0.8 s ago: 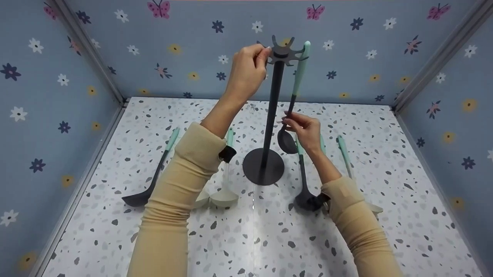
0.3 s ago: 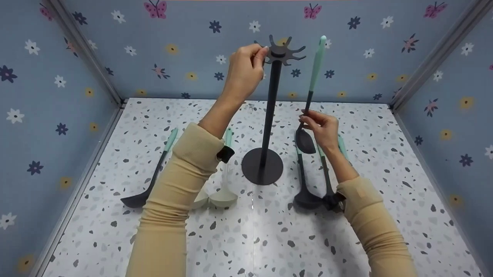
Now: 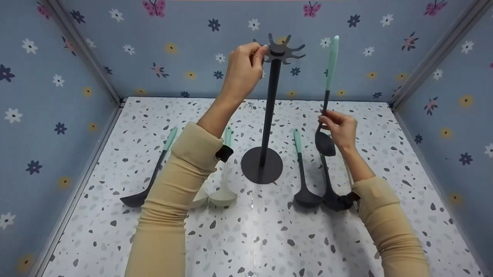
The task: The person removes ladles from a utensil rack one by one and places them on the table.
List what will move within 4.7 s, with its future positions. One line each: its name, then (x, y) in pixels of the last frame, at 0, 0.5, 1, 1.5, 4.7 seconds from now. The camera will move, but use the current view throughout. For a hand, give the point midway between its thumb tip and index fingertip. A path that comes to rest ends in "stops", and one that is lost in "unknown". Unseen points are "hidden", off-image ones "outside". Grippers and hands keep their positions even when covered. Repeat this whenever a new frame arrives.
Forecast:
black ladle with mint green handle: (327, 97) (352, 111) (364, 129) (372, 142) hidden
right hand: (315, 111) (342, 122) (356, 135) (366, 149) unknown

